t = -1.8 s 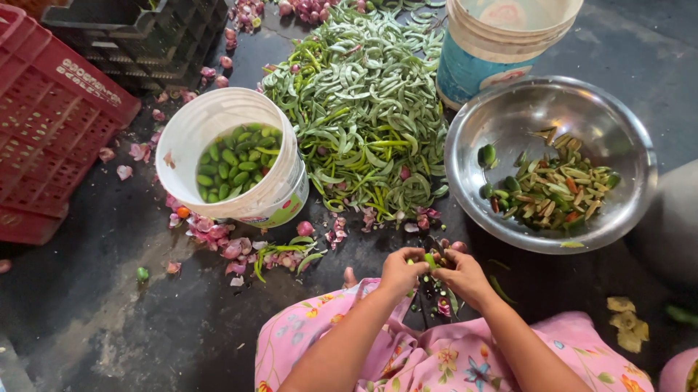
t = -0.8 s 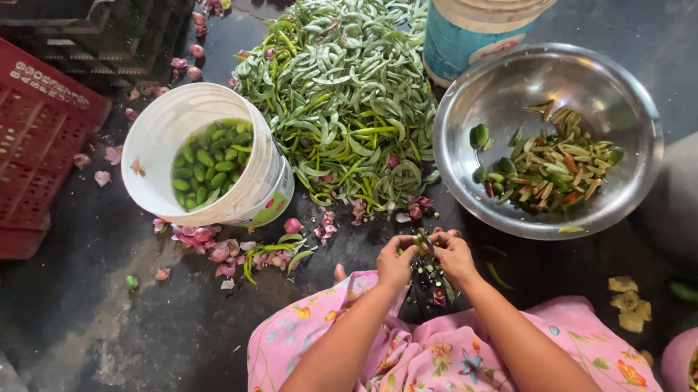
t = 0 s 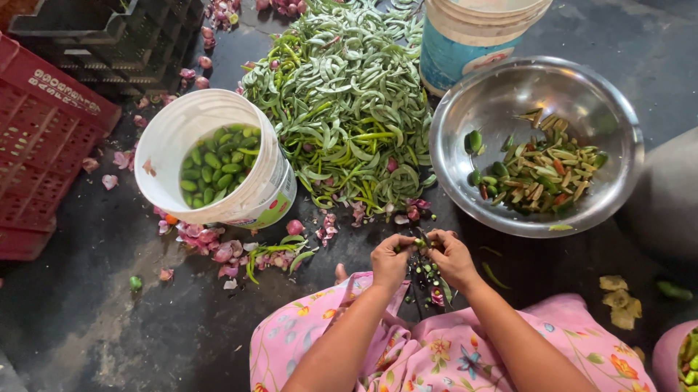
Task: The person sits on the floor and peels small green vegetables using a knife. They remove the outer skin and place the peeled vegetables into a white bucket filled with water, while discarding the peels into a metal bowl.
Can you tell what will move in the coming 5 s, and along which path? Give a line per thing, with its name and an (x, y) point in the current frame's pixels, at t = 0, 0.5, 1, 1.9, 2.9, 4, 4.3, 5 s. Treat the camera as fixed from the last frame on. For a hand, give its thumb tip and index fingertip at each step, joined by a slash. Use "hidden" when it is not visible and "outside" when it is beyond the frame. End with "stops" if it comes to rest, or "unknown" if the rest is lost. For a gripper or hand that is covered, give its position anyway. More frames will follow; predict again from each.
left hand: (414, 246)/(413, 241) (415, 248)/(415, 244) (415, 254)/(412, 249) (419, 259)/(413, 244) (415, 250)/(414, 241) (416, 249)/(417, 239) (413, 245)/(413, 239) (422, 251)/(421, 241)

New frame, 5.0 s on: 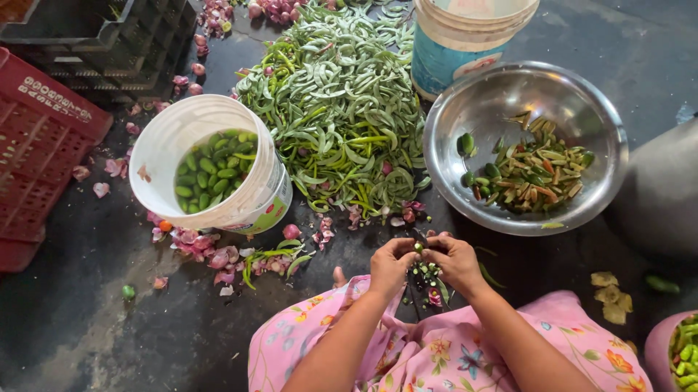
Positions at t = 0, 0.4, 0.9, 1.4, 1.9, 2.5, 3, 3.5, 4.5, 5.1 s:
left hand: (417, 254)/(416, 244) (414, 251)/(414, 241) (408, 250)/(408, 248) (415, 254)/(415, 247) (413, 253)/(413, 243) (408, 255)/(409, 249) (407, 253)/(408, 247) (409, 250)/(410, 244) (411, 247)/(410, 245) (394, 261)/(395, 243)
right hand: (424, 253)/(422, 245) (426, 248)/(424, 242) (417, 251)/(412, 249) (423, 257)/(420, 248) (422, 256)/(420, 246) (417, 254)/(416, 248) (416, 254)/(415, 245) (420, 253)/(416, 243) (421, 249)/(420, 241) (514, 215)/(532, 187)

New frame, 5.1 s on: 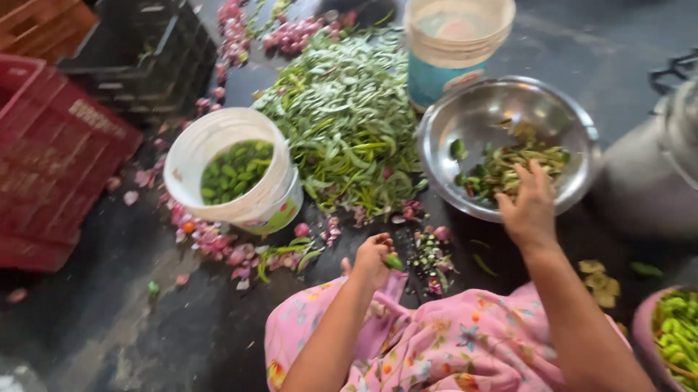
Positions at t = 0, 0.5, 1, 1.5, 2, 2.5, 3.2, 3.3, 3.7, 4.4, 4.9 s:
small green ivy gourd: (393, 261) (402, 245) (401, 238) (395, 234) (392, 235) (395, 237) stops
left hand: (387, 253)/(388, 237) (396, 247)/(396, 233) (400, 245)/(402, 228) (390, 243)/(392, 229) (394, 241)/(392, 229) (398, 240)/(398, 232) (398, 241)/(399, 229) (400, 244)/(401, 232) (400, 240)/(399, 229) (395, 237)/(395, 237) (393, 240)/(394, 238)
right hand: (491, 200)/(504, 175) (411, 248)/(407, 243) (411, 242)/(408, 238) (402, 237)/(408, 236) (406, 244)/(407, 232) (404, 239)/(406, 234) (405, 245)/(404, 236) (407, 244)/(405, 236) (409, 242)/(406, 232) (404, 236)/(398, 236) (405, 240)/(399, 238)

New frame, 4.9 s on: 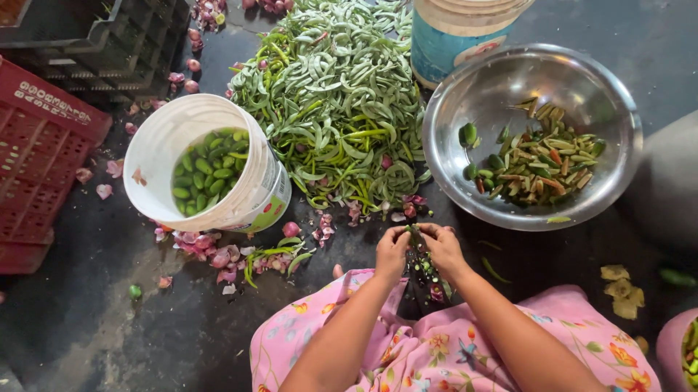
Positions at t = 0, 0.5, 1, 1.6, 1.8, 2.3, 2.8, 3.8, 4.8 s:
small green ivy gourd: (412, 230) (419, 240) (413, 238) (411, 234) (414, 241) (415, 238) (417, 239) (419, 245) (419, 237)
left hand: (407, 235)/(409, 232) (410, 241)/(409, 231) (411, 243)/(410, 234) (408, 241)/(406, 236) (410, 246)/(409, 241) (409, 243)/(411, 236) (413, 244)/(412, 241) (414, 251)/(411, 247) (410, 244)/(409, 234)

